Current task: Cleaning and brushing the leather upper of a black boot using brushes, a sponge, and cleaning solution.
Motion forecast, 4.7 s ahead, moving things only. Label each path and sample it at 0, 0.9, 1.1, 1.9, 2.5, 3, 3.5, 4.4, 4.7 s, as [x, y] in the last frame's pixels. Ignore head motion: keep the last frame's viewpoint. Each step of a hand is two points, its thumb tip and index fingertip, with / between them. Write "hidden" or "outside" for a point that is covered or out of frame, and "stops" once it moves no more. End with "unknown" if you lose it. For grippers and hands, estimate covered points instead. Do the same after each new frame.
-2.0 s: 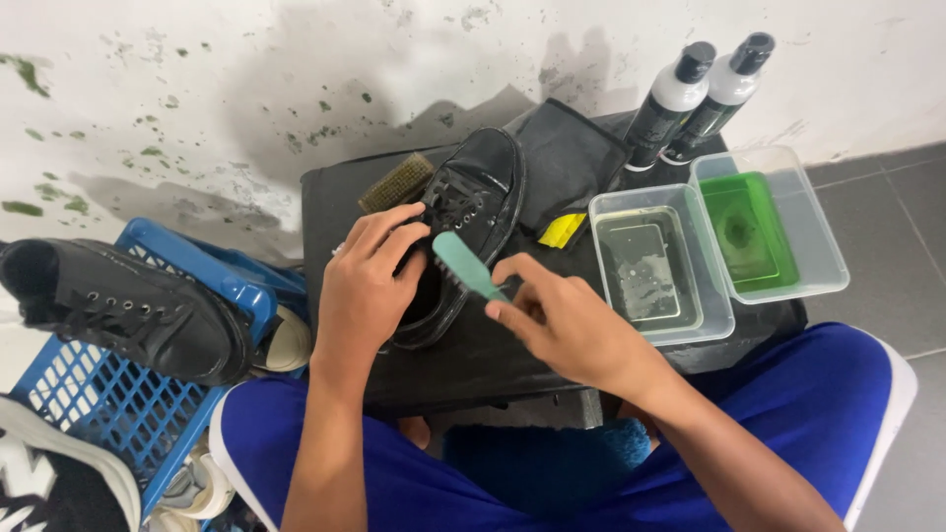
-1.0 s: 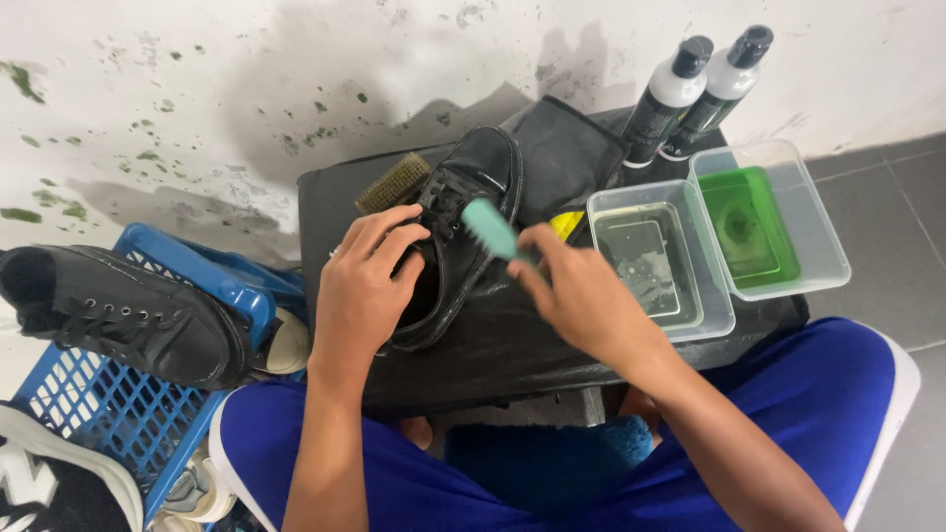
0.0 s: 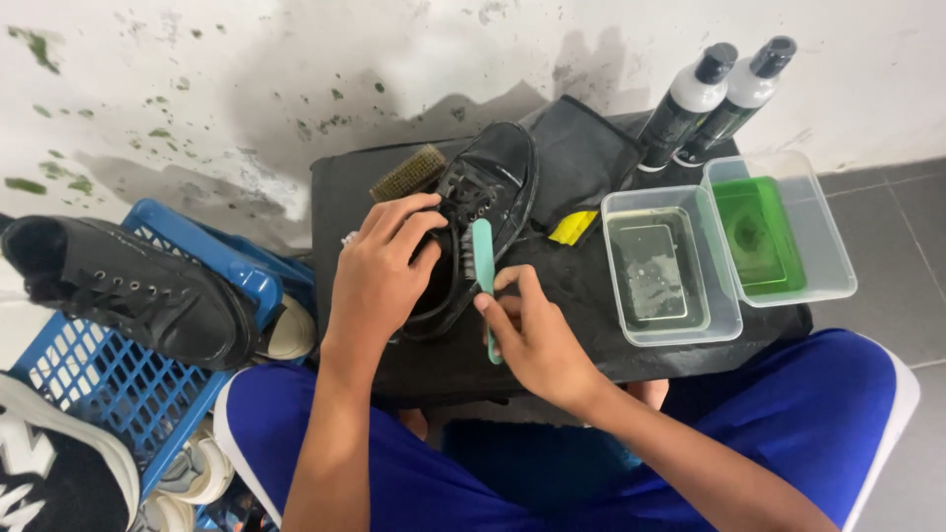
teal scrub brush: [486, 281] [465, 334] [453, 359] [466, 326] [496, 278] [512, 251] [523, 227] [516, 239] [518, 237]
left hand: [433, 234]/[440, 231] [430, 239]/[439, 229] [429, 239]/[437, 228] [434, 236]/[443, 228] [437, 239]/[454, 215] [440, 239]/[455, 227] [436, 239]/[449, 231] stops
right hand: [481, 313]/[492, 301] [457, 349]/[476, 353] [445, 372]/[464, 375] [460, 344]/[472, 335] [492, 290]/[505, 287] [505, 253]/[519, 261] [513, 234]/[523, 245] [514, 239]/[511, 254] [515, 235]/[515, 250]

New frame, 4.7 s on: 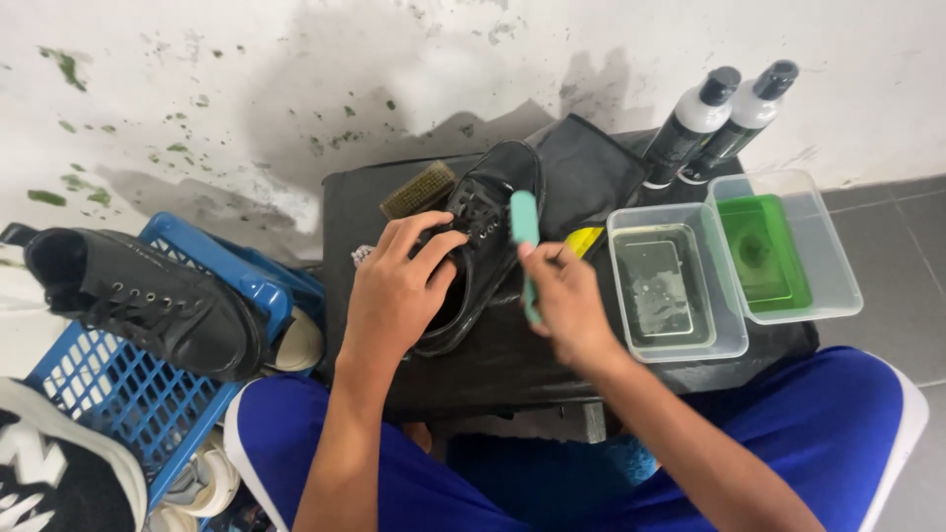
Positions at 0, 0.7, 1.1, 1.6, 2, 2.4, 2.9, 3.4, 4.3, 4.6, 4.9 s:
black leather boot: [475, 245] [473, 243] [472, 248] [471, 247] [471, 251] [476, 247] [473, 249] [473, 249] [455, 256] [392, 246] [330, 242]
teal scrub brush: [526, 248] [512, 268] [519, 252] [510, 274] [527, 250] [526, 255] [501, 293] [505, 294] [518, 305] [530, 296] [452, 296]
left hand: [446, 250]/[459, 242] [445, 251]/[458, 244] [446, 252]/[459, 245] [446, 251]/[460, 247] [445, 253]/[458, 249] [444, 252]/[458, 247] [444, 252]/[459, 244] [445, 254]/[457, 247] [416, 258]/[427, 250] [323, 247]/[334, 238] [257, 251]/[257, 248]
right hand: [523, 247]/[522, 261] [515, 261]/[516, 276] [524, 250]/[522, 264] [516, 264]/[514, 279] [536, 244]/[531, 260] [526, 257]/[521, 271] [506, 287]/[502, 301] [506, 292]/[501, 304] [533, 302]/[525, 306] [535, 302]/[538, 293] [467, 308]/[474, 281]

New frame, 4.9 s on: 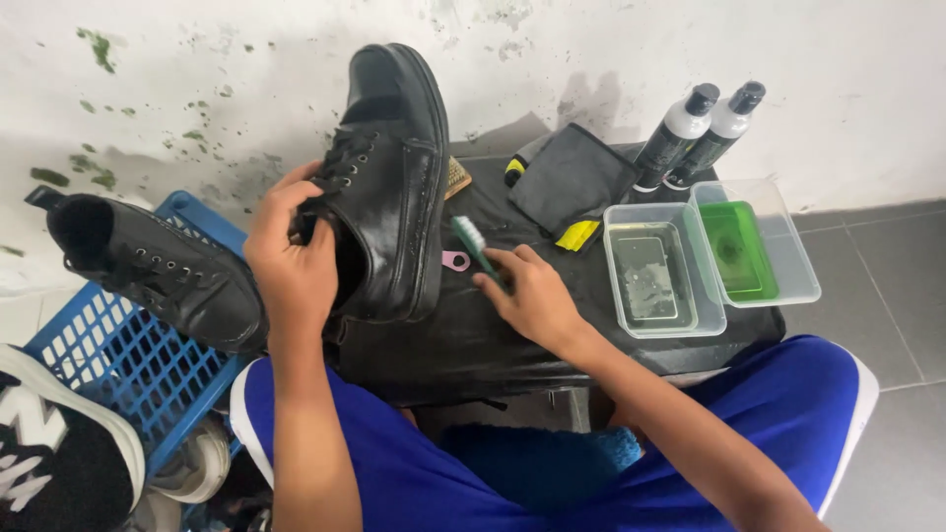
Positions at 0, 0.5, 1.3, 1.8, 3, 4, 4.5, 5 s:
black leather boot: [381, 192] [428, 206] [453, 214] [441, 213] [507, 225] [514, 226] [521, 213] [515, 220]
teal scrub brush: [479, 251] [480, 298] [480, 298] [480, 298] hidden hidden hidden hidden
gray and yellow microfiber cloth: [571, 177] [567, 171] [574, 147] [555, 181] [592, 118] [531, 204] [492, 309] [527, 371]
gray and yellow microfiber cloth: [576, 229] [568, 217] [549, 191] [569, 184] stops
left hand: [318, 196]/[322, 189] [374, 207]/[381, 194] [401, 213]/[407, 195] [394, 214]/[397, 196] [455, 226]/[464, 207] [469, 222]/[482, 199] stops
right hand: [482, 278]/[488, 256] [546, 233]/[562, 186] [595, 148]/[589, 152] [554, 128]/[574, 125] [597, 99]/[614, 94] [512, 236]/[509, 187] [477, 353]/[461, 299] [574, 361]/[551, 336]

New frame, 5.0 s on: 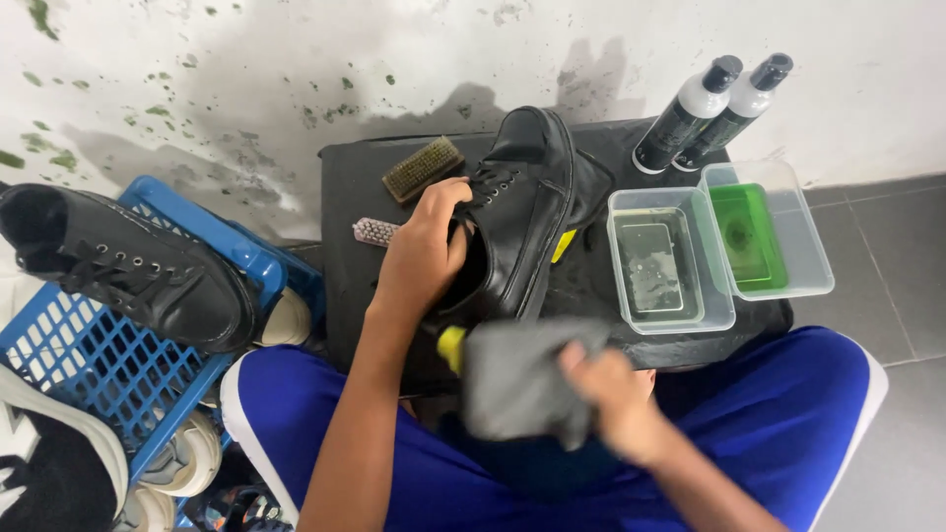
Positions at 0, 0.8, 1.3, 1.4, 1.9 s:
black leather boot: [513, 219] [503, 224] [515, 210] [512, 215] [501, 234]
gray and yellow microfiber cloth: [525, 377] [514, 232] [491, 310] [478, 350] [558, 122]
right hand: [577, 373]/[551, 344] [495, 286]/[509, 194] [498, 352]/[478, 305] [502, 378]/[474, 335] [569, 109]/[564, 82]

